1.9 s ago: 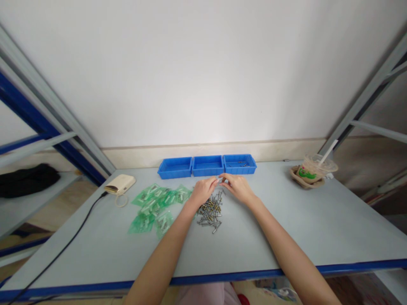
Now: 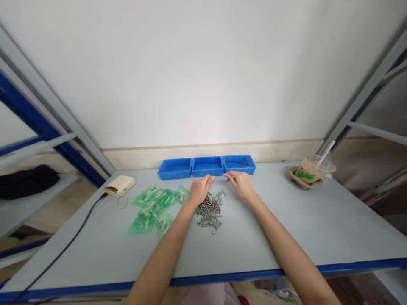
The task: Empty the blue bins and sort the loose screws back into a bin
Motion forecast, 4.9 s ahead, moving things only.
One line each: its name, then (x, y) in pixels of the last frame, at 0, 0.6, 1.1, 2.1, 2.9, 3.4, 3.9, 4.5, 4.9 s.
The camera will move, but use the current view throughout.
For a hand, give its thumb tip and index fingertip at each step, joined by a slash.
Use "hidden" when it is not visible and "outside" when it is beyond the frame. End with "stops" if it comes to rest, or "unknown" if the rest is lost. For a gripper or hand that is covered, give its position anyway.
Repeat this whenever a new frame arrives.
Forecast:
metal screw: hidden (219, 194) (220, 182) stops
left hand: (212, 178)/(213, 184) (211, 176)/(211, 185) (218, 184)/(217, 184) stops
right hand: (227, 173)/(227, 177) (221, 195)/(219, 193) (221, 181)/(220, 183) stops

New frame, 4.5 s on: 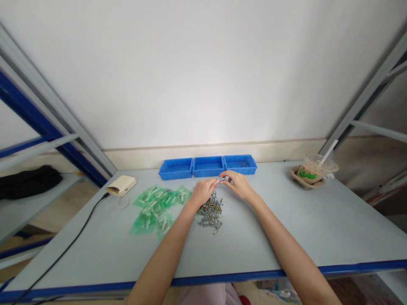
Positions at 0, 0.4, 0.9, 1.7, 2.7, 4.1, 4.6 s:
left hand: (217, 182)/(216, 190) (217, 182)/(218, 186) (215, 182)/(217, 186) (213, 178)/(213, 183) (218, 181)/(217, 175) (217, 182)/(217, 187) (216, 180)/(216, 187)
right hand: (221, 181)/(220, 180) (220, 181)/(219, 181) (220, 182)/(218, 180) (226, 173)/(225, 176) (223, 186)/(223, 186) (220, 183)/(219, 181) (222, 181)/(220, 181)

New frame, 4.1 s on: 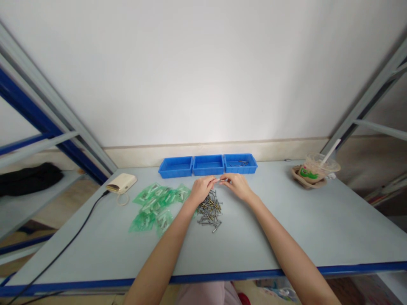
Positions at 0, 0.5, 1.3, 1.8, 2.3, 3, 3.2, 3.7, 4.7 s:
small silver nut: (218, 180) (217, 179) (217, 179) (218, 179) (217, 179) (218, 180) (217, 179) (218, 179) (212, 173)
right hand: (220, 182)/(219, 180) (221, 180)/(219, 180) (220, 181)/(218, 181) (220, 182)/(217, 181) (220, 180)/(218, 180) (220, 181)/(219, 181) (219, 183)/(218, 180) (220, 182)/(219, 181) (225, 172)/(224, 174)

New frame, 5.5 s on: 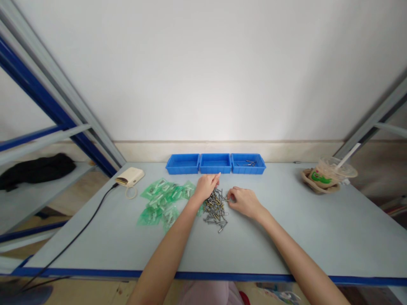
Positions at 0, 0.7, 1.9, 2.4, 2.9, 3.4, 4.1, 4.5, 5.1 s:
small silver nut: (220, 174) (229, 183) stops
metal screw: (227, 199) (232, 183) stops
left hand: (220, 174)/(219, 186) (229, 184)/(228, 189) (230, 183)/(229, 189) (231, 181)/(228, 189) (232, 183)/(227, 191) (232, 182)/(227, 191) (230, 182)/(229, 187) stops
right hand: (233, 200)/(229, 200) (234, 185)/(233, 183) (233, 186)/(233, 184) (234, 185)/(233, 184) (235, 184)/(233, 184) (233, 185)/(231, 185) (234, 183)/(233, 184) (236, 181)/(236, 189) (237, 181)/(237, 188)

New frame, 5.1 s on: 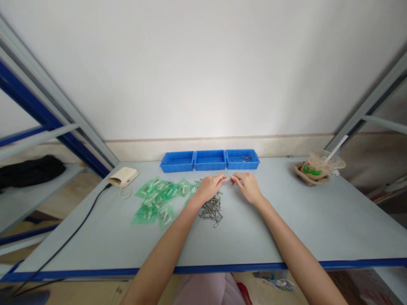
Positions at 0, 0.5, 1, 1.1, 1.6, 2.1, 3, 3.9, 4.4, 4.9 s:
small silver nut: (226, 179) (227, 179) (227, 178) (227, 178) (227, 178) (226, 178) (210, 166) (215, 173) (224, 177) (223, 178)
metal screw: (230, 179) (229, 179) (229, 178) (230, 178) (229, 179) (229, 179) (244, 160) hidden hidden hidden
metal screw: hidden hidden hidden hidden hidden hidden hidden (222, 188) (227, 178) (226, 178)
left hand: (226, 179)/(225, 181) (224, 180)/(225, 183) (226, 179)/(226, 185) (225, 179)/(225, 186) (226, 179)/(224, 186) (226, 178)/(224, 185) (210, 167)/(211, 178) (217, 174)/(215, 180) (223, 180)/(224, 174) (220, 178)/(223, 181)
right hand: (231, 177)/(231, 184) (231, 178)/(230, 184) (231, 178)/(231, 183) (230, 179)/(229, 180) (229, 181)/(228, 183) (229, 180)/(228, 182) (241, 159)/(240, 167) (225, 189)/(224, 188) (227, 178)/(228, 178) (225, 180)/(225, 179)

